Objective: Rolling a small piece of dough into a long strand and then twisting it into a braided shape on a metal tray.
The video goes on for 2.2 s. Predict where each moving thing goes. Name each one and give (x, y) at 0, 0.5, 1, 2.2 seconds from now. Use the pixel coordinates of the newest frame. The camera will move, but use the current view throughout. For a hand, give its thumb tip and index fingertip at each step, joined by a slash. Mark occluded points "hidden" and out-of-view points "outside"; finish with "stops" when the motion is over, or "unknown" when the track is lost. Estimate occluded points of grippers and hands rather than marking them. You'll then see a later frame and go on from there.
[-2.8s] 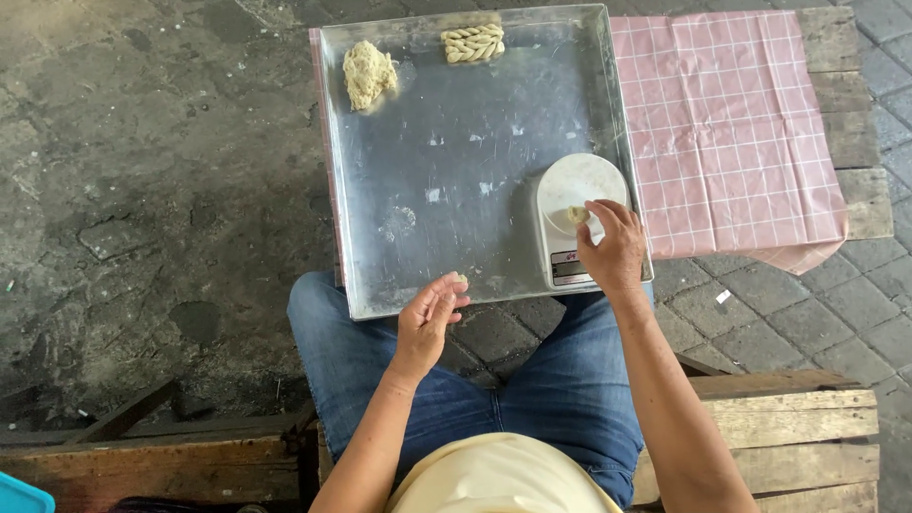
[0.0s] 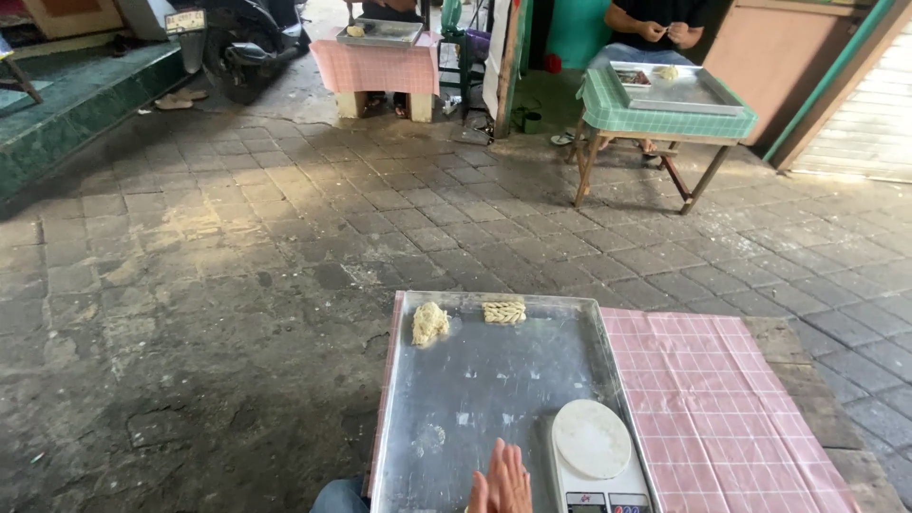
right hand: (475, 481)/(503, 453) (477, 495)/(513, 456) outside/(535, 447) outside/(507, 458)

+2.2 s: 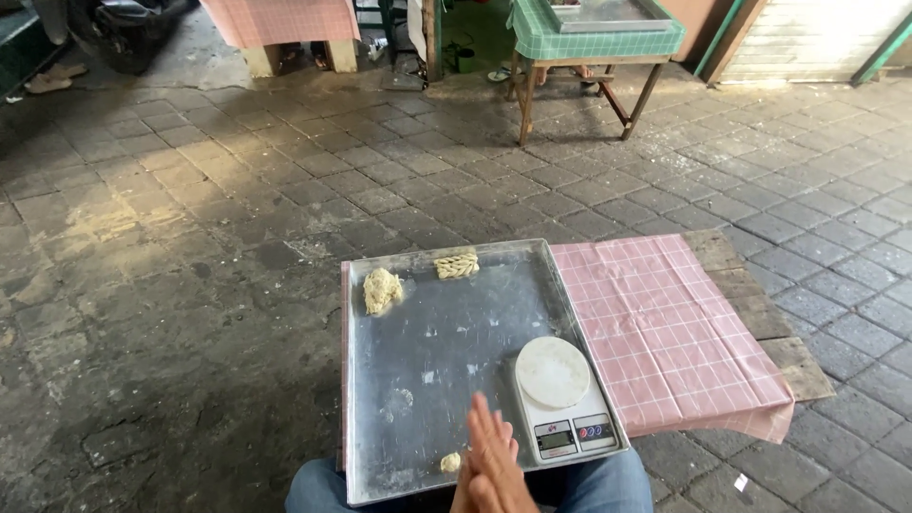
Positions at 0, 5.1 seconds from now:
right hand: (479, 493)/(470, 419) (439, 495)/(446, 424)

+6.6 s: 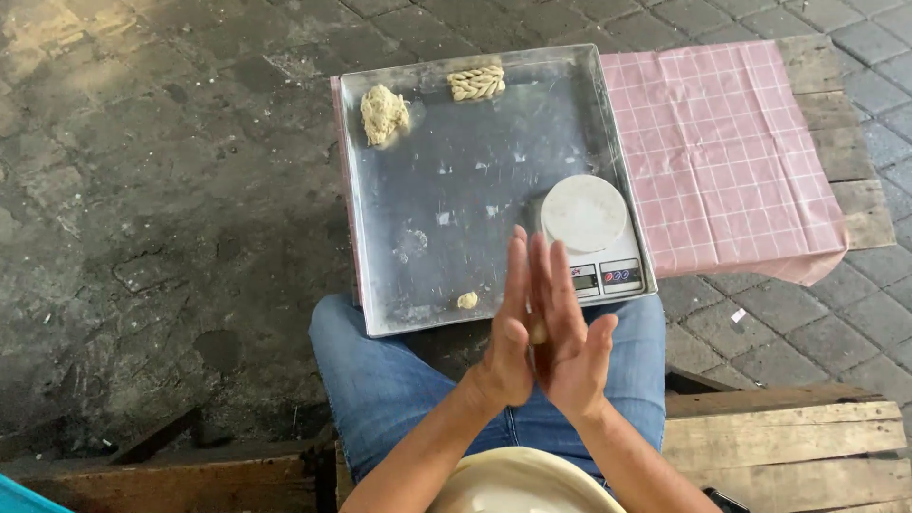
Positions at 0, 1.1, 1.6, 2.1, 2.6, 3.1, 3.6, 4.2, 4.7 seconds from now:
small dough ball: (537, 332) (532, 336) (526, 342) (519, 349) hidden hidden hidden hidden (513, 305)
left hand: (478, 311)/(497, 227) (476, 334)/(512, 264) (443, 313)/(459, 236) (462, 364)/(496, 275) (493, 320)/(492, 246) (491, 359)/(511, 272) (486, 286)/(516, 239) (461, 293)/(490, 244) (449, 326)/(486, 256)
right hand: (608, 320)/(554, 246) (514, 311)/(535, 249) (525, 392)/(502, 292) (545, 349)/(528, 276) (519, 390)/(509, 290) (545, 345)/(542, 265) (522, 403)/(506, 306) (495, 411)/(468, 323) (591, 301)/(541, 230)

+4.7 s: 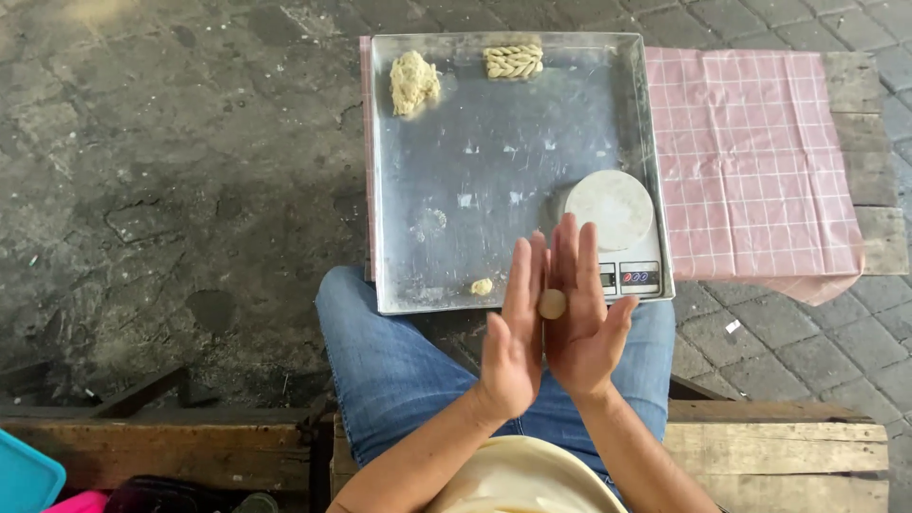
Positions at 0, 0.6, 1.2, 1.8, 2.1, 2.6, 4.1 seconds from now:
small dough ball: (551, 304) (560, 331) (571, 368) hidden hidden hidden hidden
left hand: (487, 319)/(528, 249) (541, 363)/(561, 283) (537, 389)/(549, 270) (512, 310)/(519, 227) (540, 323)/(548, 235) (542, 300)/(552, 220) (513, 244)/(569, 236)
right hand: (635, 308)/(585, 228) (635, 321)/(600, 223) (624, 351)/(583, 246) (624, 339)/(606, 232) (630, 320)/(616, 227) (584, 313)/(577, 235) (518, 330)/(516, 229)

